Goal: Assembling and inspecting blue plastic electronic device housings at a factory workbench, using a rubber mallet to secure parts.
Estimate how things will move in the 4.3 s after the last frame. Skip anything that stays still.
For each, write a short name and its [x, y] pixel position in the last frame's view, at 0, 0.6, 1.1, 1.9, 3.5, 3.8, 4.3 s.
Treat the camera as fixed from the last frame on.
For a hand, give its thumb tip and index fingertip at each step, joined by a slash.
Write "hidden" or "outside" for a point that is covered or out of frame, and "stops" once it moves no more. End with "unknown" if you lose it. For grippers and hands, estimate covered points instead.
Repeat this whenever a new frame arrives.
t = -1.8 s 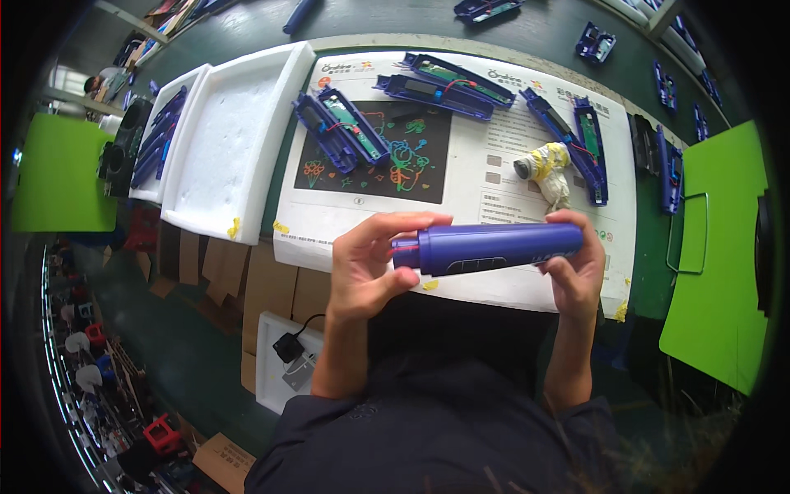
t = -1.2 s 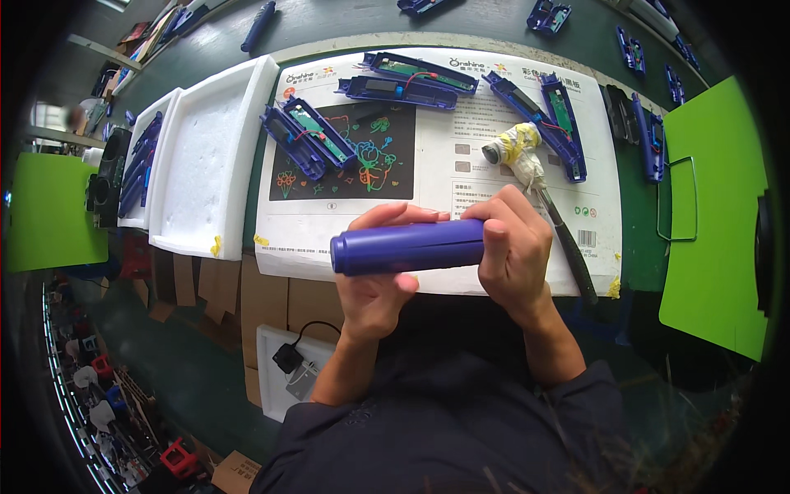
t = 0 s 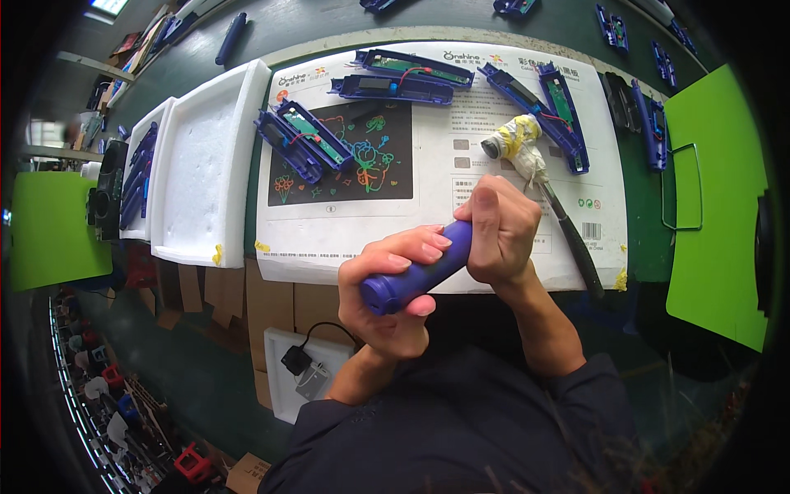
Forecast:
closed blue device housing: [430, 262] [424, 207] [455, 194] [451, 200] [452, 198] [455, 201] [419, 196]
mallet with taped cloth-wrapped head: [535, 170] [535, 170] [532, 167] [505, 220] [538, 206] [527, 213] [549, 199]
left hand: [433, 320]/[398, 255] [389, 254]/[410, 186] [421, 237]/[422, 193] [437, 234]/[425, 205] [429, 233]/[418, 203] [434, 239]/[424, 213] [397, 236]/[374, 206]
right hand: [468, 189]/[468, 220] [451, 275]/[468, 211] [546, 196]/[559, 178] [526, 255]/[524, 233] [548, 244]/[544, 230] [548, 248]/[545, 224] [571, 229]/[572, 210]

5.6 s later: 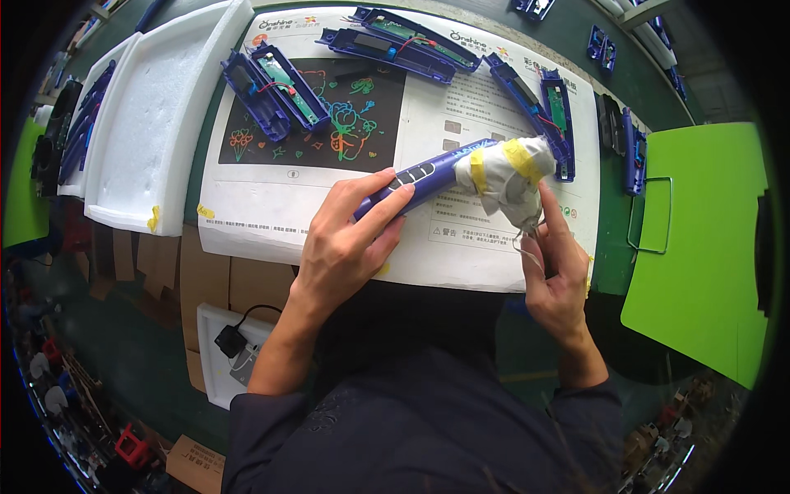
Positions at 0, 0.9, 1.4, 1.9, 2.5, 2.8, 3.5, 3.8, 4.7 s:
closed blue device housing: [426, 180] [420, 179] [438, 224] [399, 192] [381, 217] [412, 173] [405, 177] [394, 188] [385, 187]
mallet with taped cloth-wrapped head: [517, 199] [543, 192] [531, 189] [531, 189] [531, 189] [531, 189] [551, 186] [495, 194] [521, 200]
left hand: [395, 221]/[409, 186] [394, 220]/[405, 187] [390, 263]/[397, 265] [372, 239]/[326, 170] [357, 242]/[344, 163] [414, 238]/[395, 145] [390, 214]/[382, 166] [387, 216]/[388, 177] [386, 218]/[392, 181]
right hand: [525, 245]/[532, 184] [550, 236]/[565, 187] [497, 234]/[511, 170] [472, 205]/[479, 162] [407, 258]/[428, 204] [417, 240]/[436, 198] [540, 233]/[544, 218] [500, 239]/[516, 207] [526, 238]/[537, 183]

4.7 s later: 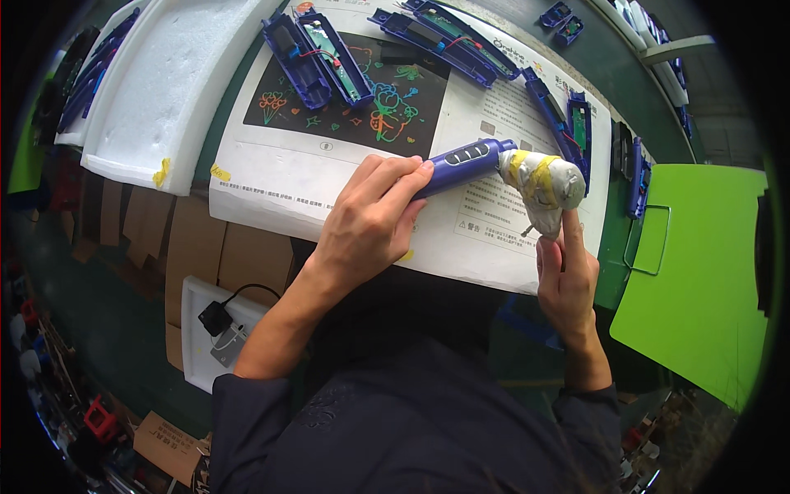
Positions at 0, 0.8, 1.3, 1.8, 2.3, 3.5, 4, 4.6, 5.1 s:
closed blue device housing: [442, 172] [452, 208] outside outside stops
mallet with taped cloth-wrapped head: [546, 207] [557, 194] stops
open blue housing pair with wires: outside outside outside outside outside [144, 90] stops
open blue housing pair with wires: outside outside outside outside outside [200, 33] stops
blue two-piece housing with buttons: outside outside outside outside outside outside outside [118, 80] [258, 134]
open blue housing with circuit board: [559, 22] [559, 22] [559, 22] [559, 22] [559, 22] outside outside outside [243, 2]
left hand: [416, 205]/[432, 169] [417, 240]/[429, 250] [257, 90]/[246, 54] outside outside outside outside [144, 103]/[125, 84] [303, 178]/[241, 137]
right hand: [543, 244]/[564, 194] [499, 239]/[518, 183] outside outside outside outside outside outside outside

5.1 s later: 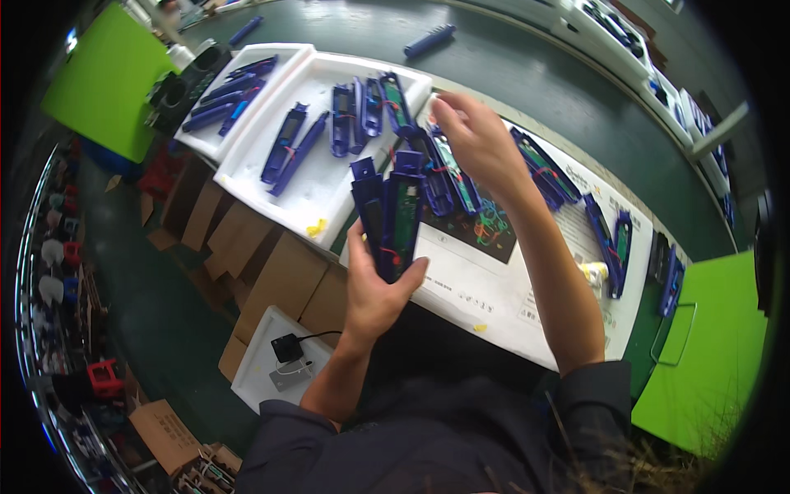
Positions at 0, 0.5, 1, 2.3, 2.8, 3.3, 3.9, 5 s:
blue two-piece housing with buttons: [388, 216] [527, 285] [522, 275] [518, 291] [518, 292] [521, 295] [509, 292] [517, 306]
left hand: [426, 262]/[381, 218] [532, 289]/[527, 273] [542, 298]/[535, 255] [535, 340]/[542, 282] [540, 339]/[544, 283] [534, 343]/[539, 286] [538, 307]/[531, 279] [526, 331]/[534, 280]
right hand: [428, 114]/[439, 94] [555, 288]/[553, 278] [543, 332]/[577, 285] [548, 337]/[562, 293] [538, 344]/[561, 295] [530, 356]/[567, 299] [536, 332]/[551, 297] [566, 315]/[569, 295]

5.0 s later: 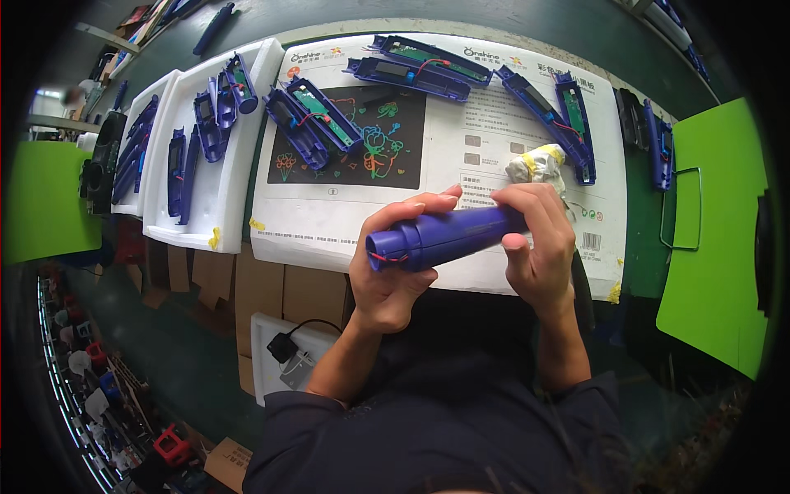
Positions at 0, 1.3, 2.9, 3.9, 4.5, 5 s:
blue two-piece housing with buttons: [451, 235] [423, 249] [437, 240] [444, 235] [436, 253] [461, 231]
left hand: [443, 272]/[419, 205] [474, 271]/[448, 203] [415, 281]/[399, 176] [412, 211]/[417, 150] [399, 200]/[455, 184] [457, 233]/[457, 181]
right hand: [495, 234]/[504, 201] [482, 229]/[484, 216] [449, 259]/[450, 224] [459, 265]/[470, 237] [493, 251]/[491, 242] [454, 250]/[472, 211]

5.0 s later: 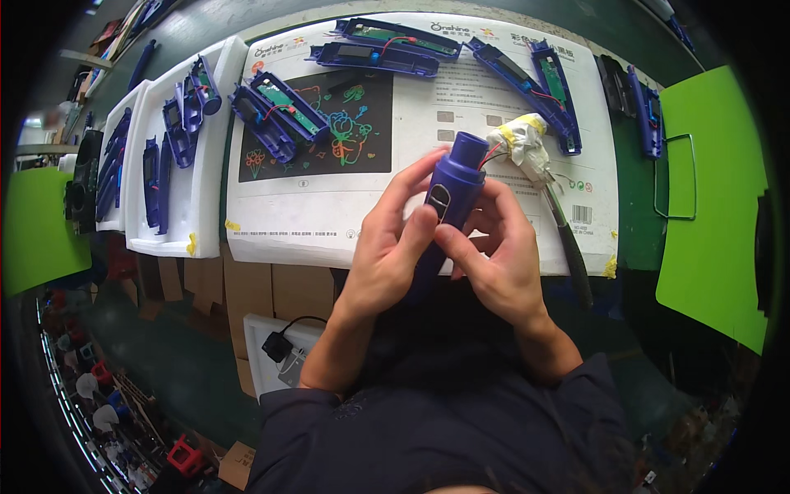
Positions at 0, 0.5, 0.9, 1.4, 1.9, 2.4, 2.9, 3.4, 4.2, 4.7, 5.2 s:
mallet with taped cloth-wrapped head: [536, 165] [539, 165] [560, 161] [481, 186] [516, 184] [543, 170] [530, 164] stops
blue two-piece housing with buttons: [442, 212] [428, 168] [408, 186] [397, 188] [395, 189] [386, 164] [436, 145] outside outside outside hidden
open blue housing with circuit board: [385, 48] [385, 48] [385, 48] [385, 48] [385, 48] [385, 48] [385, 48] [385, 48] [397, 124] [416, 189] [444, 185]
left hand: [434, 214]/[434, 159] [408, 200]/[412, 165] [421, 206]/[422, 170] [423, 201]/[426, 167] [424, 199]/[428, 167] [410, 196]/[398, 160] [442, 227]/[436, 228] [413, 205]/[398, 180] [390, 135]/[410, 113] [432, 196]/[400, 155] [450, 243]/[442, 176]
right hand: [435, 233]/[454, 190] [538, 195]/[557, 177] [561, 199]/[567, 182] [520, 214]/[499, 158] [546, 212]/[528, 156] [554, 190]/[557, 162] [440, 208]/[450, 144] outside [418, 168]/[422, 94] [442, 252]/[454, 201] [460, 242]/[470, 186]

